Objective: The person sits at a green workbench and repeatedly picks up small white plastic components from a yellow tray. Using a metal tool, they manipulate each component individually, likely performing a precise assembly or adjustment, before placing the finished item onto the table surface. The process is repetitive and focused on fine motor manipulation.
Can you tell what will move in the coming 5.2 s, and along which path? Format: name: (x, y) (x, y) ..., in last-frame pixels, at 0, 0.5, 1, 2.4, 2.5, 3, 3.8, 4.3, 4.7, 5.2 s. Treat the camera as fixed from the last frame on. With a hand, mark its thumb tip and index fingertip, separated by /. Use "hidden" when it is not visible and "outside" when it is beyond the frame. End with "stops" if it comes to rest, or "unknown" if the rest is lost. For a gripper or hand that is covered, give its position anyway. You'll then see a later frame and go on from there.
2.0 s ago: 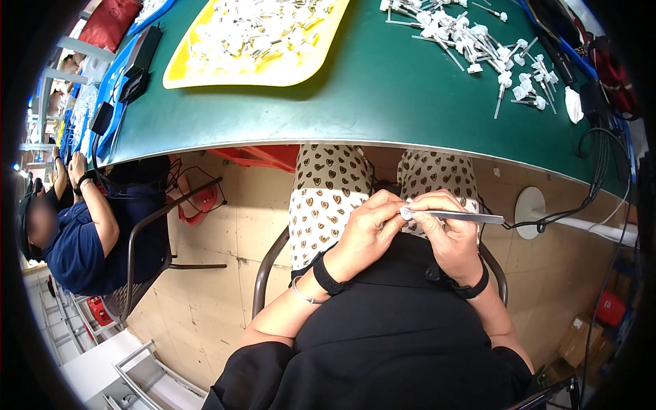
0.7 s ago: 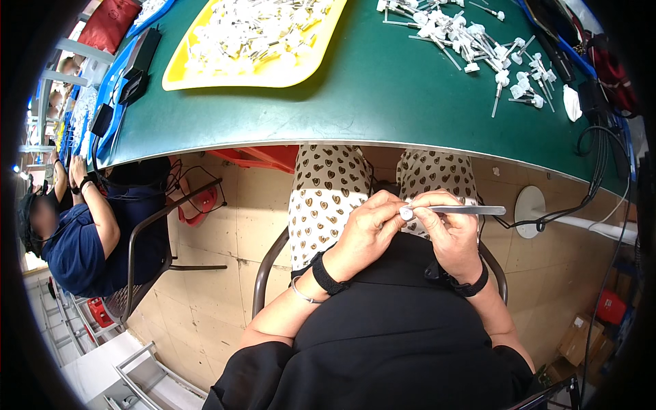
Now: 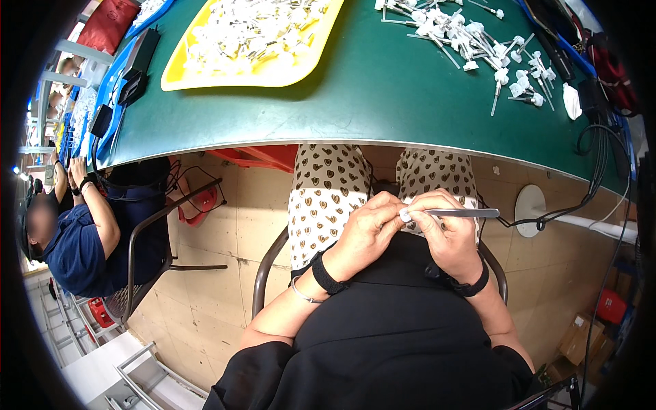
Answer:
metal tweezers: (455, 212) (463, 205) (478, 202) (467, 209) (467, 209) (462, 212) stops
white plastic component with metal pin: (500, 79) (500, 79) (500, 79) (403, 198) (403, 198) (400, 201) (404, 207) stops
left hand: (406, 219)/(412, 209) (405, 213)/(410, 206) (235, 25)/outside (404, 207)/(403, 198) (404, 207)/(403, 198) (402, 206)/(398, 201) (404, 209)/(401, 205) stops
right hand: (413, 212)/(413, 210) (428, 208)/(424, 199) (444, 201)/(441, 192) (424, 209)/(424, 198) (423, 208)/(423, 198) (417, 208)/(417, 197) (418, 205)/(416, 200) stops

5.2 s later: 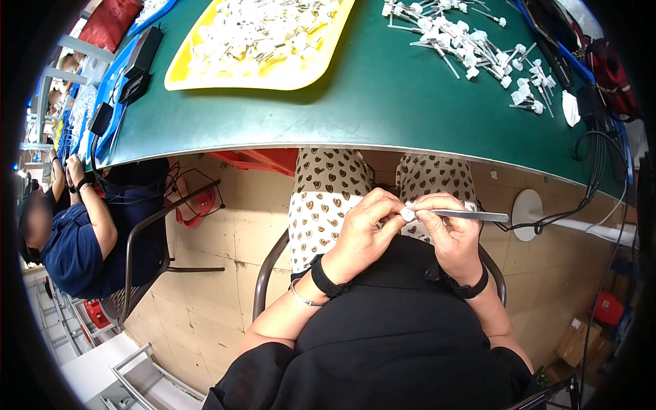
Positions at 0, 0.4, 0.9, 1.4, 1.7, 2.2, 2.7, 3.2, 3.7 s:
metal tweezers: (461, 214) (464, 214) (463, 210) (459, 222) (462, 217) (463, 216) (462, 218) (459, 222) (474, 205)
right hand: (420, 212)/(417, 209) (422, 212)/(419, 208) (423, 213)/(419, 212) (418, 216)/(415, 209) (420, 213)/(417, 208) (421, 214)/(418, 207) (420, 215)/(417, 211) (418, 219)/(417, 214) (442, 204)/(439, 196)

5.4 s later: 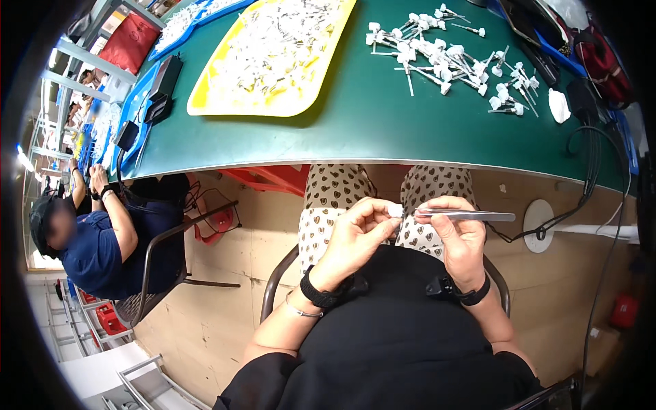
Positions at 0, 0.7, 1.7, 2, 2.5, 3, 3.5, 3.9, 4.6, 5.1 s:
metal tweezers: (466, 215) (442, 213) (444, 212) (444, 211) (442, 214) (443, 219) (445, 214) (446, 213) (443, 212) (443, 221)
white plastic component with metal pin: (396, 210) (392, 214) (395, 218) stops
left hand: (395, 222)/(397, 208) (394, 218)/(390, 213) (396, 220)/(393, 217) stops
right hand: (434, 217)/(430, 204) (403, 215)/(402, 206) (408, 213)/(405, 208) (408, 212)/(405, 209) (404, 218)/(403, 215) (405, 219)/(402, 214) (409, 215)/(404, 212) (410, 215)/(405, 212) (406, 218)/(404, 218) (405, 220)/(402, 213)

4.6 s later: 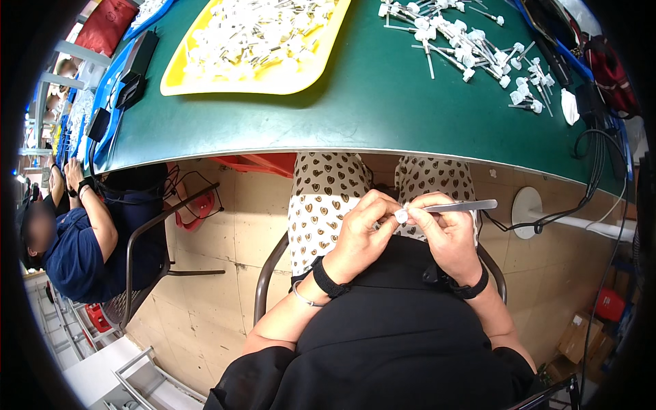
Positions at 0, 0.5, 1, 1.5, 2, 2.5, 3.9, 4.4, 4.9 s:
metal tweezers: (453, 207) (454, 217) (453, 215) (454, 211) (455, 212) (454, 211) (460, 211) (454, 227) (460, 218)

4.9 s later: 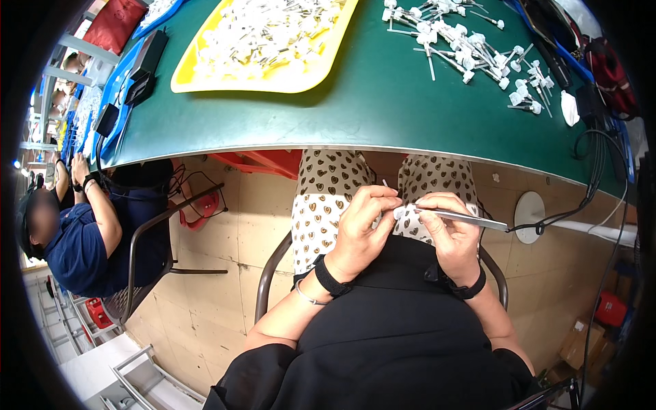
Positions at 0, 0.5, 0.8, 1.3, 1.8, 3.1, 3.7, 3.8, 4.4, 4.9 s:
metal tweezers: (461, 217) (467, 209) (476, 210) (491, 217) (482, 224) (479, 226) (476, 245) (494, 238) (504, 221) (504, 225)
white plastic component with metal pin: (399, 211) (268, 93) (234, 23) (422, 199) (420, 204) (420, 212) (422, 207) (409, 176) hidden hidden
white plastic component with metal pin: (425, 41) (425, 41) (425, 41) (425, 41) (425, 41) (425, 41) (425, 41) (425, 41) (430, 36) (460, 64)
left hand: (393, 211)/(397, 202) (287, 90)/(276, 81) (245, 24)/(237, 14) (422, 213)/(427, 200) (421, 217)/(425, 205) (421, 220)/(425, 214) (419, 216)/(423, 207) (400, 180)/(405, 170) (434, 71)/(441, 56) (459, 78)/(453, 72)
right hand: (421, 215)/(422, 204) (429, 207)/(428, 198) (439, 209)/(438, 199) (455, 215)/(457, 201) (440, 216)/(442, 202) (436, 218)/(435, 210) (443, 227)/(454, 211) (459, 221)/(469, 204) (469, 206)/(478, 189) (470, 207)/(475, 187)

